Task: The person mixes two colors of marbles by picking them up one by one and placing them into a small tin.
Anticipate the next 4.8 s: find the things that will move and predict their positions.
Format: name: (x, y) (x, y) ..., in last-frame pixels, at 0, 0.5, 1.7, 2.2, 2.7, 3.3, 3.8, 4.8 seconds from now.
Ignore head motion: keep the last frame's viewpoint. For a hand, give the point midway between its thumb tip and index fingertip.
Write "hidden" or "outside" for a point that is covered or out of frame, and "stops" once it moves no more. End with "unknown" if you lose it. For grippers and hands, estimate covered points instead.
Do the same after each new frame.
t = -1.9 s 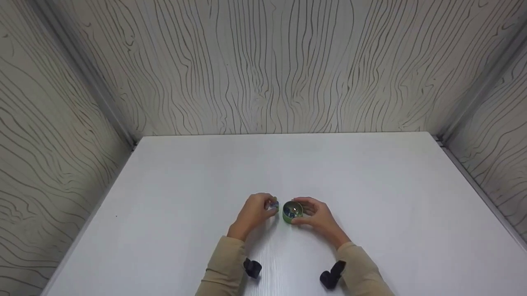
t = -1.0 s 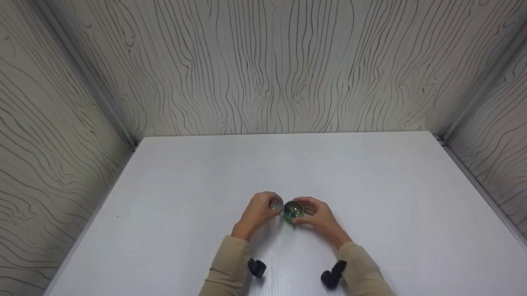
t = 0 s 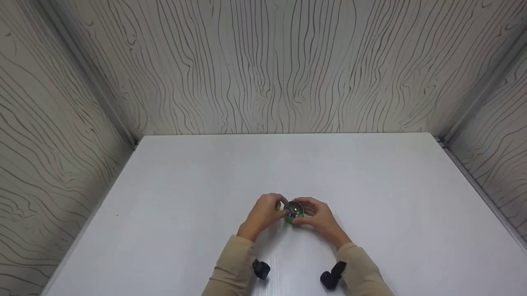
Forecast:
left hand: (294, 215) (296, 217) (291, 216) (287, 215) stops

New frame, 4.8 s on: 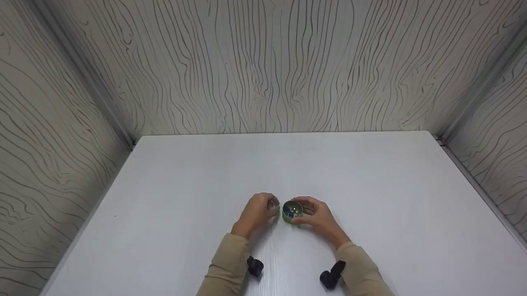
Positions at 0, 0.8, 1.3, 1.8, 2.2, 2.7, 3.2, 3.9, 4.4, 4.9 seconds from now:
green glass marble: (278, 207) (281, 205) (284, 205) (287, 204) (289, 205) (291, 205) (293, 206) hidden hidden hidden
left hand: (283, 215) (288, 213) (290, 212) (293, 212) (295, 212) (297, 212) (300, 213) (298, 213) (294, 210) (287, 206)

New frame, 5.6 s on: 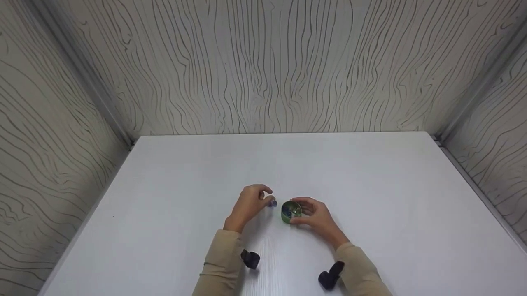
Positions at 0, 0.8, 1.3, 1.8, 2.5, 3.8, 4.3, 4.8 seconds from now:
left hand: (279, 202) (270, 206) (269, 210) (271, 210) (272, 212) (272, 208) (275, 207) (278, 207)

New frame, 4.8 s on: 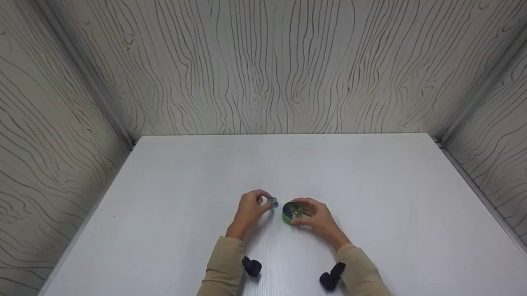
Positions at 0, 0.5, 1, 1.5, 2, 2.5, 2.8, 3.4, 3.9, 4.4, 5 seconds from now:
blue glass marble: (271, 200) (276, 202) (280, 202) (284, 203) (287, 204) (289, 203) (290, 204) hidden hidden hidden hidden
left hand: (279, 208) (284, 209) (288, 210) (290, 211) (293, 212) (295, 212) (296, 212) (292, 210) (288, 209) (283, 207) (277, 205)

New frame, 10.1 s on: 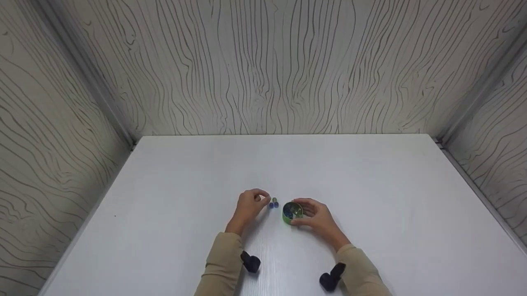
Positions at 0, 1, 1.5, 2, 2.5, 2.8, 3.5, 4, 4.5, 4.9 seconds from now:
green glass marble: (269, 197) (283, 203) (289, 204) (290, 205) (293, 205) (294, 207) hidden hidden hidden hidden
left hand: (276, 204) (289, 211) (295, 212) (296, 212) (299, 213) (298, 213) (293, 209) (284, 204) stops

